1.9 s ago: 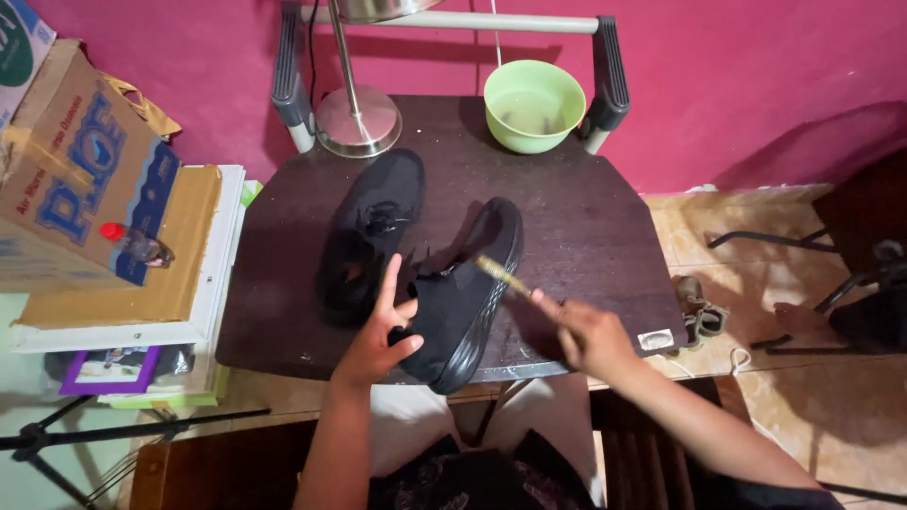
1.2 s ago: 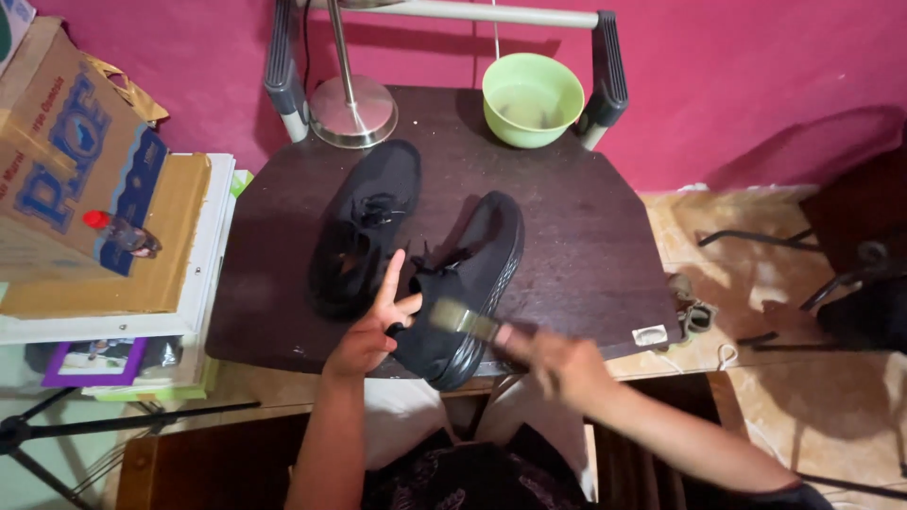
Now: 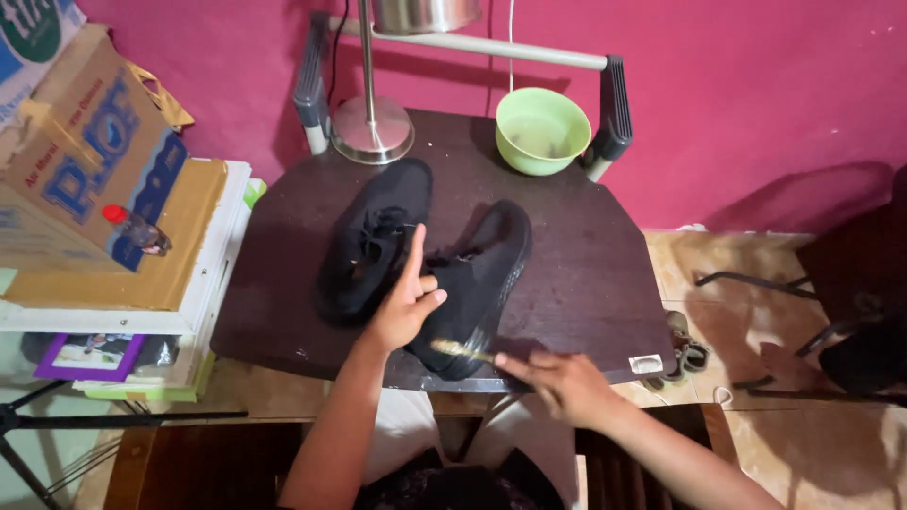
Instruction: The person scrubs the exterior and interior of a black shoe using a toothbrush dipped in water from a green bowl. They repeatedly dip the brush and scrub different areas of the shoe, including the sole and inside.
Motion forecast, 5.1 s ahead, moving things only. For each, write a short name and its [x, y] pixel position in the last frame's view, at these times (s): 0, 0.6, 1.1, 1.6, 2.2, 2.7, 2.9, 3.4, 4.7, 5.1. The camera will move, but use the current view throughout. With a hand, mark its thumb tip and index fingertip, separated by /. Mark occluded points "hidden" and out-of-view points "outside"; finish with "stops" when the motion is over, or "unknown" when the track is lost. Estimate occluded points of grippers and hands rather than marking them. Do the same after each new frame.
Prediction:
yellow toothbrush: [489, 358] [517, 326] [497, 356] [494, 355] [501, 352] [500, 359] [513, 337] [518, 351] [522, 359] [545, 309]
left hand: [441, 294]/[418, 229] [439, 297]/[419, 234] [440, 296]/[434, 235] [435, 295]/[440, 239] [441, 318]/[426, 235] [442, 320]/[426, 237] [443, 322]/[430, 239] [435, 322]/[418, 241] stops
right hand: [536, 378]/[502, 361] [546, 353]/[529, 334] [541, 378]/[508, 360] [543, 390]/[505, 359] [549, 373]/[517, 364] [550, 375]/[519, 365] [562, 357]/[533, 345] [552, 354]/[540, 350] [554, 366]/[537, 368] [576, 323]/[560, 322]

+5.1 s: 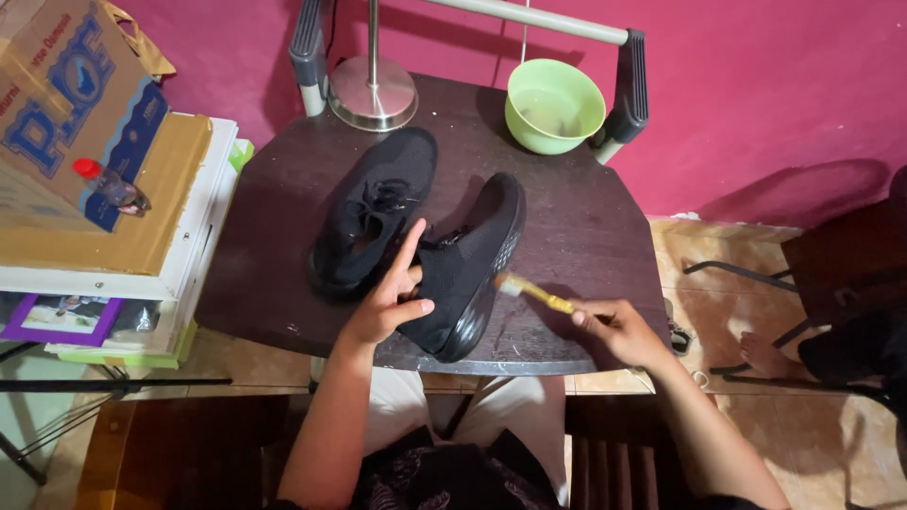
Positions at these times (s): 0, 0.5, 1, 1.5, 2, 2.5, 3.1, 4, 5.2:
yellow toothbrush: [547, 297] [549, 298] [523, 353] [523, 327] [534, 312] [551, 275] [548, 289] [519, 345] [513, 337]
black lace-up shoe: [466, 268] [471, 271] [474, 269] [472, 265] [474, 269] [481, 270] [490, 273] stops
left hand: [432, 309]/[417, 224] [438, 309]/[429, 226] [438, 308]/[428, 225] [439, 307]/[427, 223] [435, 308]/[422, 226] [442, 315]/[435, 232] [443, 313]/[452, 234] [447, 313]/[462, 235] [435, 305]/[455, 230]
right hand: [578, 314]/[562, 311] [591, 320]/[574, 324] [560, 353]/[545, 358] [572, 350]/[557, 355] [571, 333]/[559, 333] [582, 305]/[573, 303] [587, 315]/[582, 316] [558, 355]/[546, 354] [549, 348]/[539, 344]

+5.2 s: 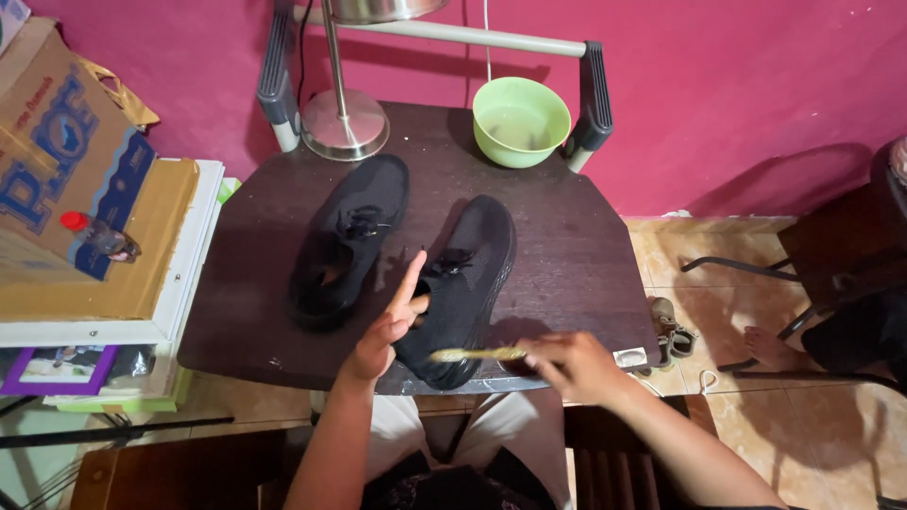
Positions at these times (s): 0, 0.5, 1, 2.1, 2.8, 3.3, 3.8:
yellow toothbrush: [493, 353] [498, 323] [545, 270] [567, 267] [558, 374] [544, 373] [532, 375]
black lace-up shoe: [461, 292] [452, 293] [452, 296] [477, 299] stops
left hand: [403, 328]/[421, 252] [393, 336]/[414, 254] [402, 334]/[426, 254] [437, 380]/[450, 335] [474, 372]/[488, 344] stops
right hand: [529, 362]/[520, 358] [533, 342]/[522, 336] [573, 294]/[564, 288] [607, 304]/[595, 278] [617, 384]/[598, 378] [599, 386]/[579, 379] [588, 390]/[567, 376]

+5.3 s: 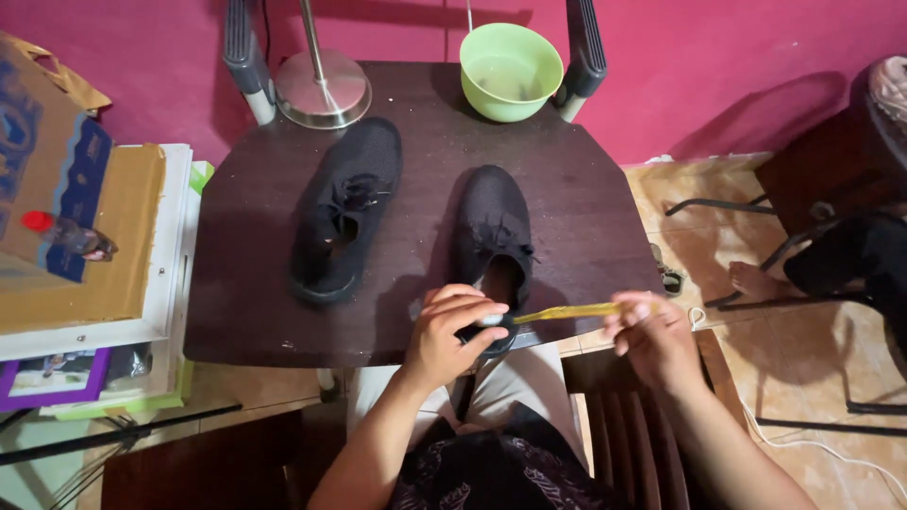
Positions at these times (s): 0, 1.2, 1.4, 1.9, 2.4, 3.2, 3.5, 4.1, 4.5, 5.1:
yellow toothbrush: [560, 312] [579, 345] [565, 336] [578, 340] [567, 339] [562, 343] [566, 348] [580, 344] stops
left hand: [507, 331]/[504, 309] [519, 354]/[528, 329] [526, 345]/[527, 330] [525, 344]/[527, 321] [525, 342]/[526, 321] [541, 349]/[539, 334] [540, 348]/[543, 334] [535, 347]/[533, 322] [529, 349]/[524, 324] [527, 349]/[523, 326]
right hand: [639, 309]/[618, 296] [660, 369]/[642, 353] [646, 354]/[625, 344] [646, 357]/[631, 342] [641, 356]/[626, 342] [628, 354]/[614, 346] [629, 365]/[625, 352] [647, 360]/[638, 347] [654, 353]/[643, 340] [654, 354]/[644, 340]

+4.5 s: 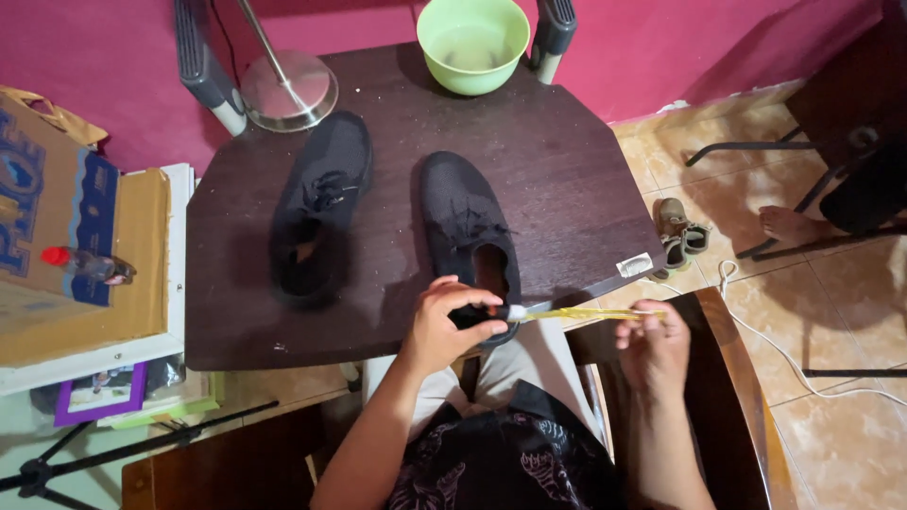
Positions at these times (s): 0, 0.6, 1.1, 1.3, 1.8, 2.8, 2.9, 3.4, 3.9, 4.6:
yellow toothbrush: [578, 313] [574, 313] [560, 319] [568, 318] [588, 320] [588, 320] [591, 321] [582, 321] [577, 322] [554, 325]
right hand: [650, 317]/[640, 305] [649, 318]/[639, 304] [632, 328]/[623, 312] [643, 324]/[635, 309] [662, 327]/[653, 310] [661, 332]/[655, 313] [664, 333]/[659, 315] [651, 334]/[643, 318] [646, 333]/[640, 317] [623, 333]/[615, 318]

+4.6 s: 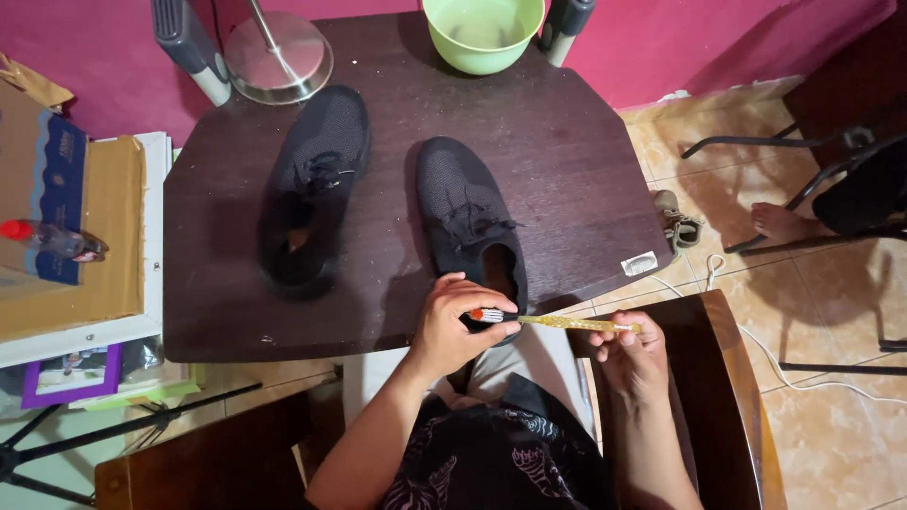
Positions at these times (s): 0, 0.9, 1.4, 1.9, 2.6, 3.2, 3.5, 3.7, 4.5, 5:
yellow toothbrush: [556, 322] [585, 322] [589, 322] [593, 320] [595, 290] [539, 194] [515, 68] [517, 89] [537, 250] [574, 263]
black lace-up shoe: [471, 231] [470, 230] [470, 226] [474, 226] [473, 240] [480, 270] [499, 213] [496, 220] [469, 272] [470, 245]
left hand: [519, 328]/[513, 313] [526, 333]/[526, 310] [526, 331]/[524, 309] [524, 330]/[521, 307] [503, 323]/[498, 299] [424, 397]/[431, 375] [406, 355]/[421, 349] [399, 345]/[411, 346] [435, 428]/[459, 397] [529, 324]/[530, 297]
right hand: [626, 333]/[618, 317] [664, 335]/[659, 314] [668, 335]/[665, 315] [672, 333]/[669, 314] [682, 280]/[681, 265] [559, 127]/[556, 113] outside unknown

